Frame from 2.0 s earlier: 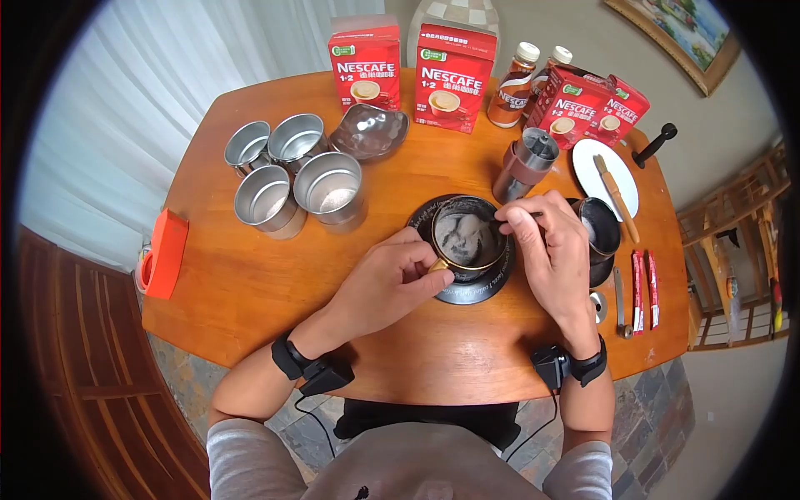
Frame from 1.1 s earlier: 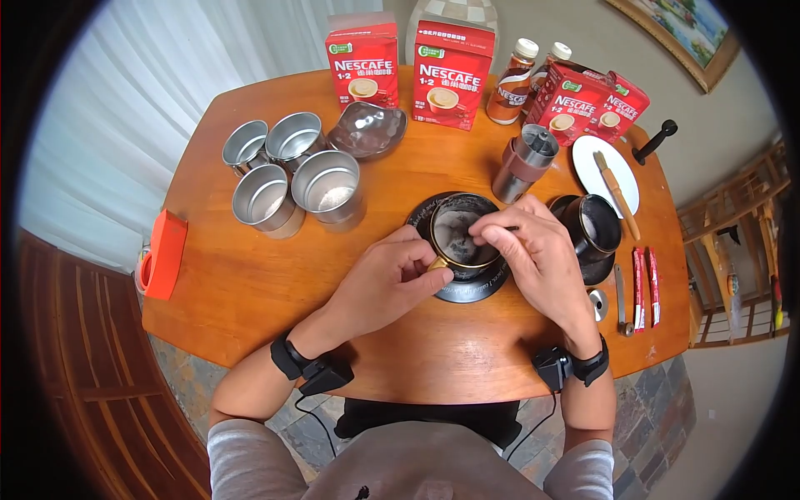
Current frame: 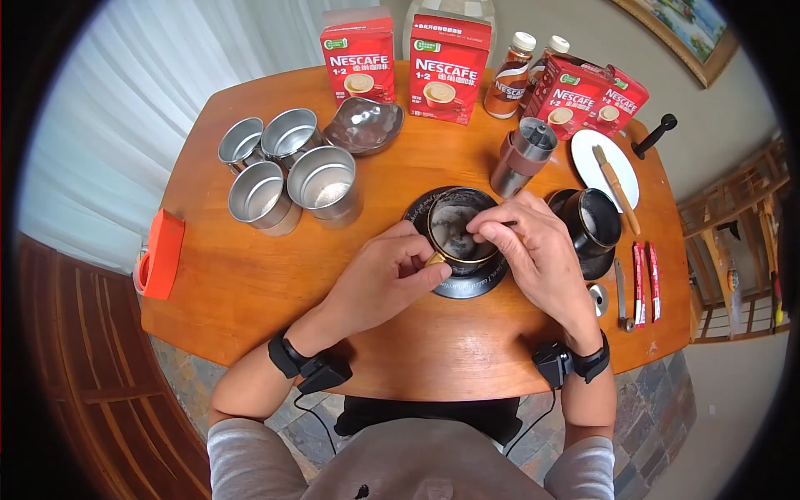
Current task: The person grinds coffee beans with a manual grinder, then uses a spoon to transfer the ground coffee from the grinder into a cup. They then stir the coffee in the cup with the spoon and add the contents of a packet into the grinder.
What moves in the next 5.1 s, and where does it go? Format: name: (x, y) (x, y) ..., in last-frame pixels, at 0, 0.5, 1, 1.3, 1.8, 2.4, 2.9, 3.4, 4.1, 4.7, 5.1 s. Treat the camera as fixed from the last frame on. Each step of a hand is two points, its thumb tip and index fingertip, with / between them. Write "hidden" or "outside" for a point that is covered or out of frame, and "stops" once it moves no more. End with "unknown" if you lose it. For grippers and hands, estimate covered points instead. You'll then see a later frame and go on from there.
small dark stirring spoon: (472, 232) (474, 226) (473, 232) (487, 220) (494, 224) (471, 236) (484, 218) (501, 223) (493, 217) (477, 237) (481, 233)
right hand: (481, 232)/(482, 225) (480, 227)/(480, 221) (480, 233)/(480, 230) (496, 219)/(500, 218) (499, 217)/(504, 217) (477, 233)/(482, 232) (490, 219)/(496, 223) (499, 219)/(505, 220) (495, 217)/(501, 216) (480, 232)/(485, 232) (485, 227)/(489, 227)

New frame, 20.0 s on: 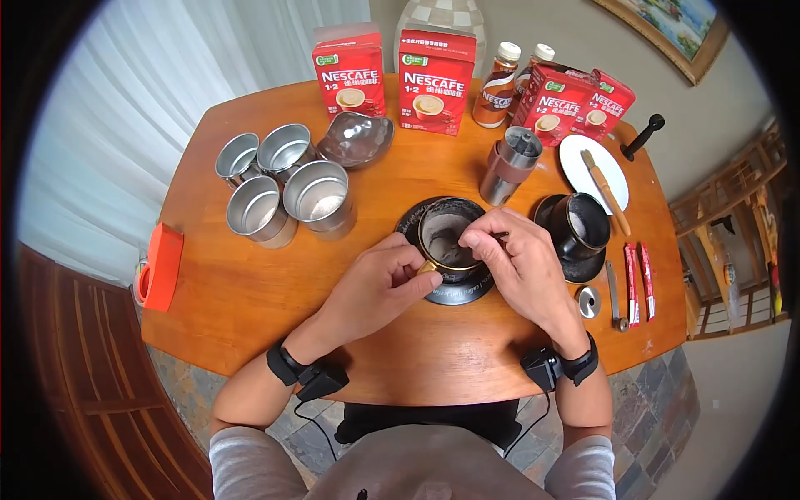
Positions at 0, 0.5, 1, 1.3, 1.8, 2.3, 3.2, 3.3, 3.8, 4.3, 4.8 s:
small dark stirring spoon: (465, 240) (470, 247) (480, 228) (479, 231) (463, 225) (464, 241) (464, 227) (463, 227) (474, 228) (475, 232) (481, 230)
left hand: (432, 282)/(424, 277) (430, 281)/(420, 280) (432, 281)/(420, 280) (431, 281)/(419, 280) (433, 281)/(416, 282) (438, 281)/(415, 283) (437, 280)/(418, 283) (436, 281)/(418, 282) (429, 273)/(420, 271) (422, 265)/(418, 272) (430, 268)/(428, 271)
right hand: (469, 236)/(474, 236) (468, 240)/(473, 238) (482, 229)/(487, 228) (479, 231)/(486, 232) (470, 228)/(473, 223) (469, 236)/(472, 232) (482, 247)/(481, 236) (480, 244)/(480, 234) (487, 245)/(493, 234) stops

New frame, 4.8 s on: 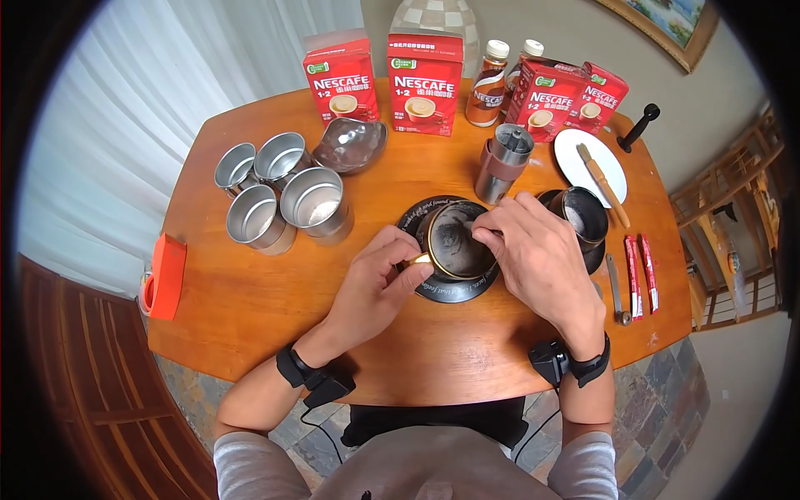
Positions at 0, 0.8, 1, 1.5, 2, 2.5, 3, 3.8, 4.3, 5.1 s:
small dark stirring spoon: (474, 229) (470, 253) (481, 237) (468, 248) (473, 237) (462, 251) (471, 242) (479, 235) stops
left hand: (425, 269)/(424, 272) (427, 276)/(421, 273) (426, 272)/(421, 270) (425, 272)/(418, 270) (423, 268)/(419, 269) (422, 265)/(418, 269) (422, 260)/(416, 271) (424, 257)/(419, 271) (417, 249)/(414, 258) (418, 244)/(405, 258)
right hand: (480, 238)/(489, 233) (482, 255)/(488, 248) (491, 229)/(501, 227) (480, 240)/(482, 241) (485, 233)/(484, 233) (472, 245)/(473, 237) (481, 235)/(485, 233) (484, 224)/(487, 221) (508, 190)/(512, 193) (499, 203)/(512, 202)

